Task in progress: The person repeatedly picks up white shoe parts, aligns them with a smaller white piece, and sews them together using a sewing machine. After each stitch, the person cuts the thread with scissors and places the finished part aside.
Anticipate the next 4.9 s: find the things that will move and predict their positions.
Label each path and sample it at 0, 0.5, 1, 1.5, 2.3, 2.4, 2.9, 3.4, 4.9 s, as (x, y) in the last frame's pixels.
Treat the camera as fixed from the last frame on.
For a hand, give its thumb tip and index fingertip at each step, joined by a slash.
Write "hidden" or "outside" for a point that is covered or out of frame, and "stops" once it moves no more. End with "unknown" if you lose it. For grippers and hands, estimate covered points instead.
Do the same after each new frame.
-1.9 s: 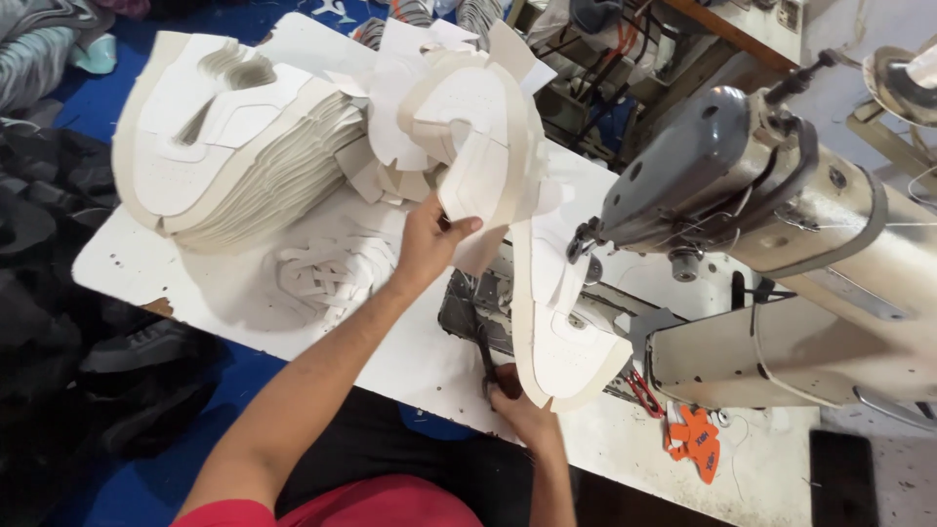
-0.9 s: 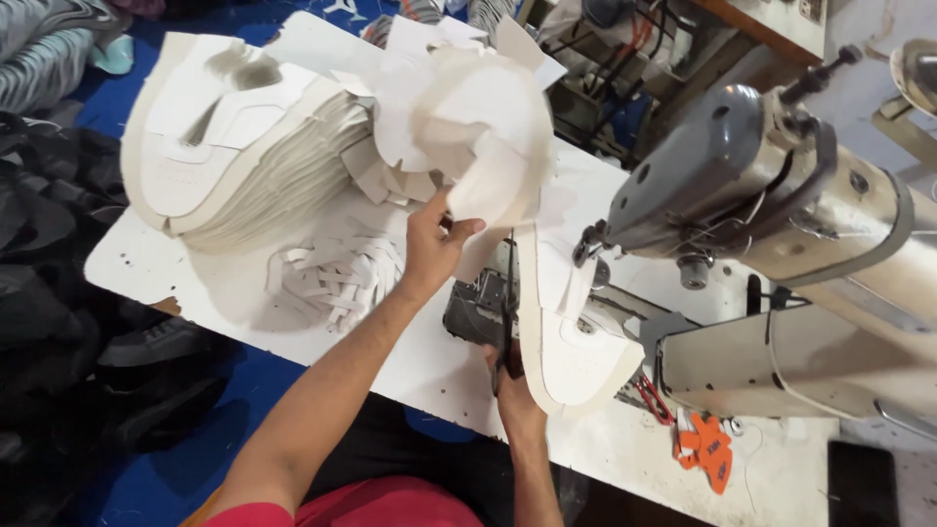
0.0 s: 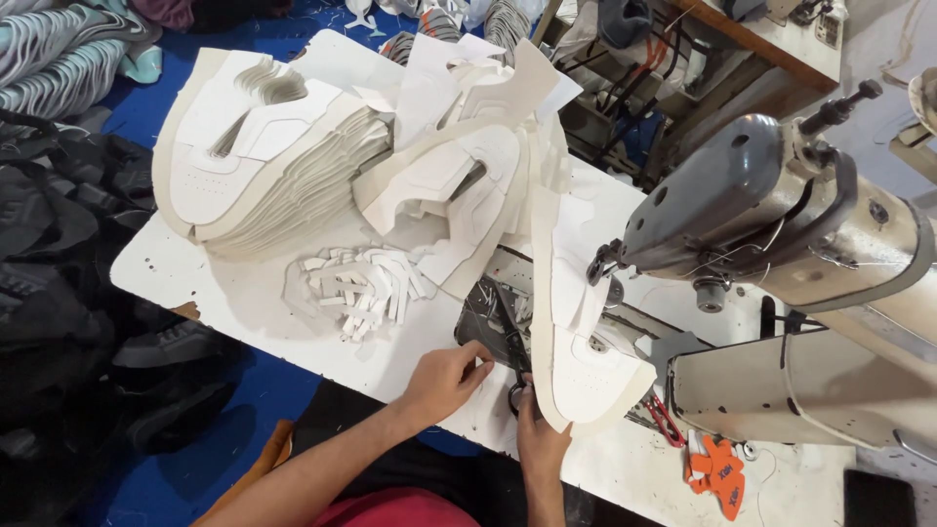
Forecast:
white shoe upper with beige edge: (581, 325) (581, 325) (581, 325) (581, 325) (581, 325) (581, 325) (608, 323) (604, 311) (599, 307)
large black scissors: (511, 337) (512, 336) (511, 334) (513, 332) (533, 338) (538, 340) (649, 359) stops
left hand: (490, 367)/(485, 362) (489, 367)/(485, 363) (487, 368)/(484, 364) (488, 367)/(483, 363) (493, 363)/(488, 360) (492, 357)/(488, 353) (602, 276)/(588, 226) (595, 282)/(588, 248) (588, 283)/(587, 241)
right hand: (529, 390)/(532, 373) (530, 388)/(531, 374) (528, 387)/(528, 372) (527, 386)/(528, 372) (536, 391)/(547, 376) (542, 399)/(554, 383) (692, 374)/(682, 339) (611, 363)/(639, 337) (614, 353)/(642, 321)

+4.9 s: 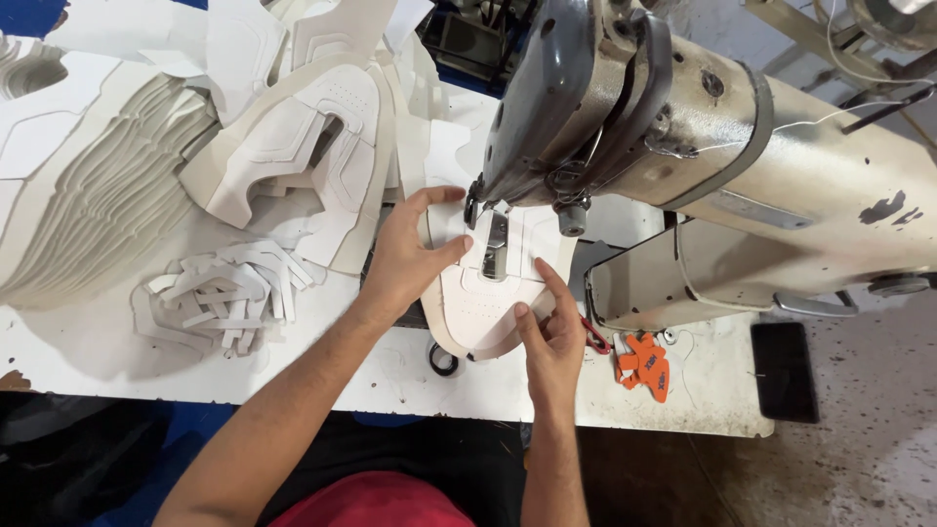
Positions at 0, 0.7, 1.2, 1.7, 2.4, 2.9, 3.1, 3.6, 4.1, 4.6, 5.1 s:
white shoe upper with beige edge: (488, 263) (495, 245) (420, 210) (426, 245) (456, 275) (481, 253) (480, 248) (477, 238) (484, 237) (484, 246) (482, 222)
left hand: (468, 242)/(459, 197) (468, 235)/(455, 183) (453, 266)/(430, 208) (437, 308)/(432, 258) (438, 278)/(431, 239) (475, 296)/(460, 253) (472, 293)/(457, 251) (468, 260)/(463, 229) (472, 224)/(467, 196) (453, 274)/(441, 240) (462, 230)/(458, 205)
right hand: (516, 305)/(540, 265) (520, 289)/(549, 246) (733, 285)/(772, 268) (695, 332)/(752, 303) (720, 312)/(795, 287) (515, 299)/(507, 301) (514, 294)/(507, 285) (510, 272)/(505, 267) (511, 256)/(509, 254) (484, 270)/(542, 257) (499, 240)/(516, 210)

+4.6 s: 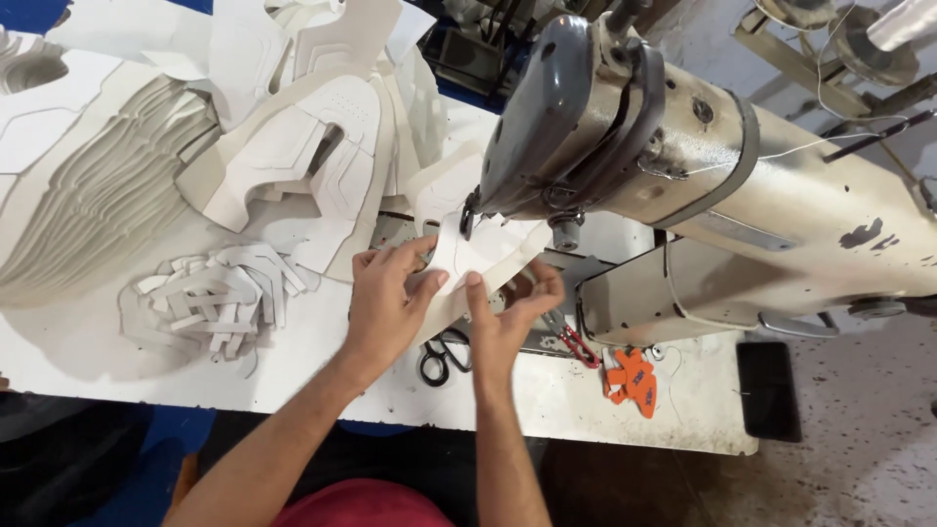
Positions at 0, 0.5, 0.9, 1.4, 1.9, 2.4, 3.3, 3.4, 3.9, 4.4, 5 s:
white shoe upper with beige edge: (476, 249) (474, 224) (508, 223) (448, 205) (428, 190) stops
white shoe upper with beige edge: hidden hidden hidden hidden (9, 127) (211, 325) (435, 337) stops
small white angled strip: hidden hidden hidden hidden hidden hidden hidden (224, 274) (362, 356) (386, 379) (415, 341)
left hand: (446, 276)/(434, 241) (455, 232)/(452, 207) (464, 177)/(478, 172) (425, 173)/(424, 124) outside (174, 338)/(55, 215) (230, 280)/(241, 257) (226, 279)/(236, 262) (384, 362)/(367, 355) (392, 383)/(400, 369) (411, 355)/(404, 343)
right hand: (477, 272)/(536, 260) (493, 243)/(510, 212) (502, 266)/(535, 228) (539, 190)/(527, 175) (525, 347)/(519, 328) (388, 424)/(338, 407) (428, 371)/(437, 349) (427, 372)/(435, 349) (431, 370)/(435, 350) (438, 364)/(430, 346) (435, 367)/(428, 346)

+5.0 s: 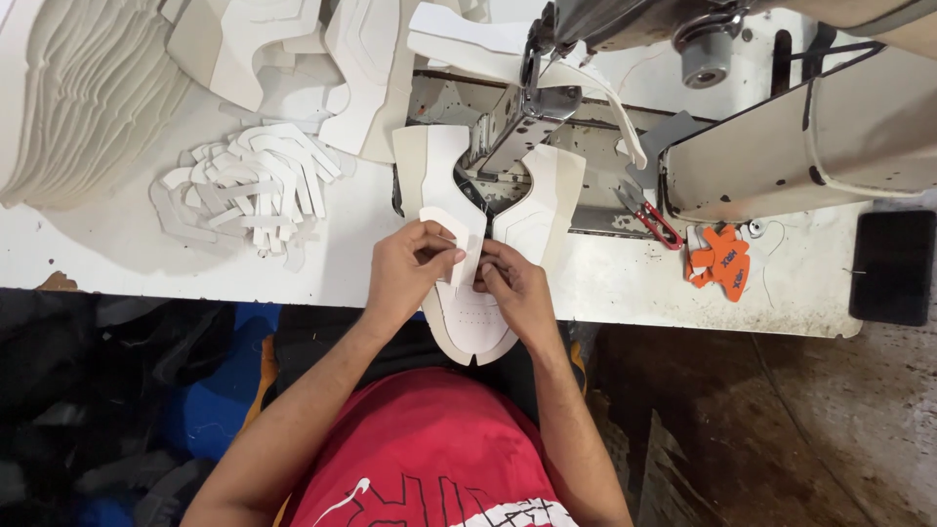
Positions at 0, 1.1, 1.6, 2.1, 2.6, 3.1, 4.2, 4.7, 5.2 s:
white shoe upper with beige edge: (483, 234) (485, 245) (479, 243) (480, 242) (506, 235) (479, 178) (482, 149) (494, 157) (539, 148)
small white angled strip: (463, 239) (487, 253) (485, 253) (486, 261) (500, 271) (478, 178) (503, 132) (520, 120) (533, 119)
left hand: (460, 254)/(451, 241) (437, 249)/(415, 206) (457, 243)/(454, 227) (455, 241)/(459, 232) (511, 228)/(499, 184) (530, 137)/(564, 72) (526, 108)/(500, 51) (531, 93)/(514, 53) (530, 108)/(505, 53)
right hand: (485, 269)/(476, 245) (474, 300)/(493, 254) (471, 305)/(490, 261) (472, 307)/(488, 267) (530, 281)/(524, 263) (507, 175)/(496, 177) (534, 120)/(520, 132) (558, 97)/(527, 136) (692, 147)/(673, 137)

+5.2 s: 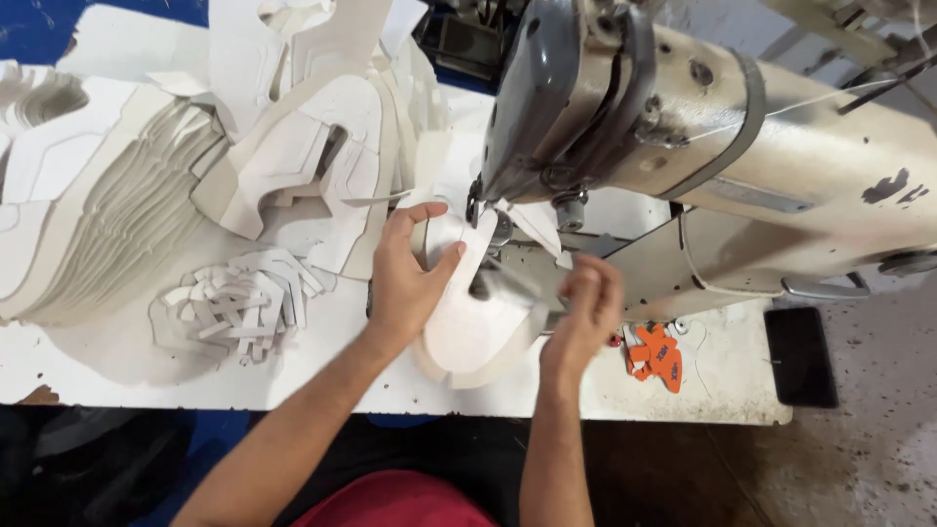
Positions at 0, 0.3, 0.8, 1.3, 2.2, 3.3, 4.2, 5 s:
white shoe upper with beige edge: (384, 201) (384, 201) (399, 177) (330, 115) (272, 120) stops
white shoe upper with beige edge: (471, 278) (478, 276) (482, 266) (482, 266) (482, 266) (488, 253) (431, 237) (474, 260)
large black scissors: (457, 362) (457, 362) (454, 392) (405, 307) (432, 326) stops
small white angled strip: (473, 252) (477, 251) (479, 250) (479, 250) (479, 250) (473, 236) (432, 204) (463, 260)
left hand: (462, 251)/(442, 216) (460, 254)/(432, 217) (426, 184)/(423, 183) (358, 202)/(329, 196) (435, 220)/(397, 159) (459, 244)/(445, 187) (412, 279)/(412, 255) (472, 292)/(451, 249)
right hand: (589, 271)/(577, 262) (474, 365)/(476, 337) (452, 383)/(457, 375) (399, 339)/(430, 309) (486, 343)/(495, 322) (515, 300)/(544, 258) (694, 295)/(766, 276) (512, 304)/(504, 297)

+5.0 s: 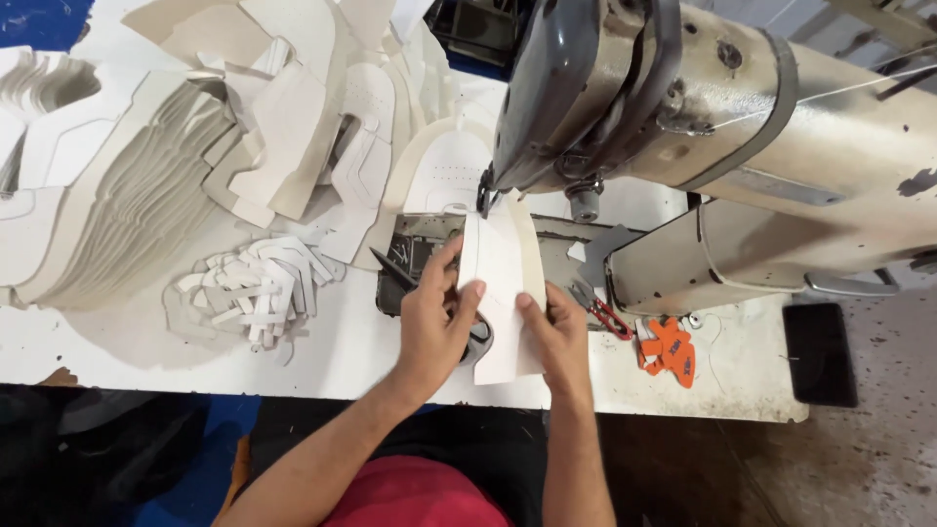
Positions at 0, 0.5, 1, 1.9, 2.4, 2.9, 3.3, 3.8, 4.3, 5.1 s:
white shoe upper with beige edge: (483, 249) (481, 227) (489, 225) (476, 206) (478, 201) (433, 182) stops
white shoe upper with beige edge: hidden hidden hidden hidden hidden (36, 126) outside (457, 334) (457, 332) (455, 326)
small white angled strip: (471, 249) (468, 220) (472, 226) (471, 201) hidden hidden hidden hidden hidden hidden
left hand: (481, 282)/(460, 238) (475, 232)/(460, 200) (474, 281)/(456, 237) (448, 208)/(458, 192) (441, 179)/(448, 153) (22, 161)/outside (27, 184)/outside (398, 348)/(391, 321) (300, 307)/(302, 293) (274, 283)/(262, 285)
right hand: (521, 295)/(513, 287) (517, 257)/(511, 251) (504, 250)/(495, 250) (500, 223)/(520, 192) (531, 228)/(540, 202) (555, 230)/(567, 191) (556, 257)/(601, 222) (500, 375)/(543, 344) (445, 360)/(459, 331) (448, 353)/(456, 328)

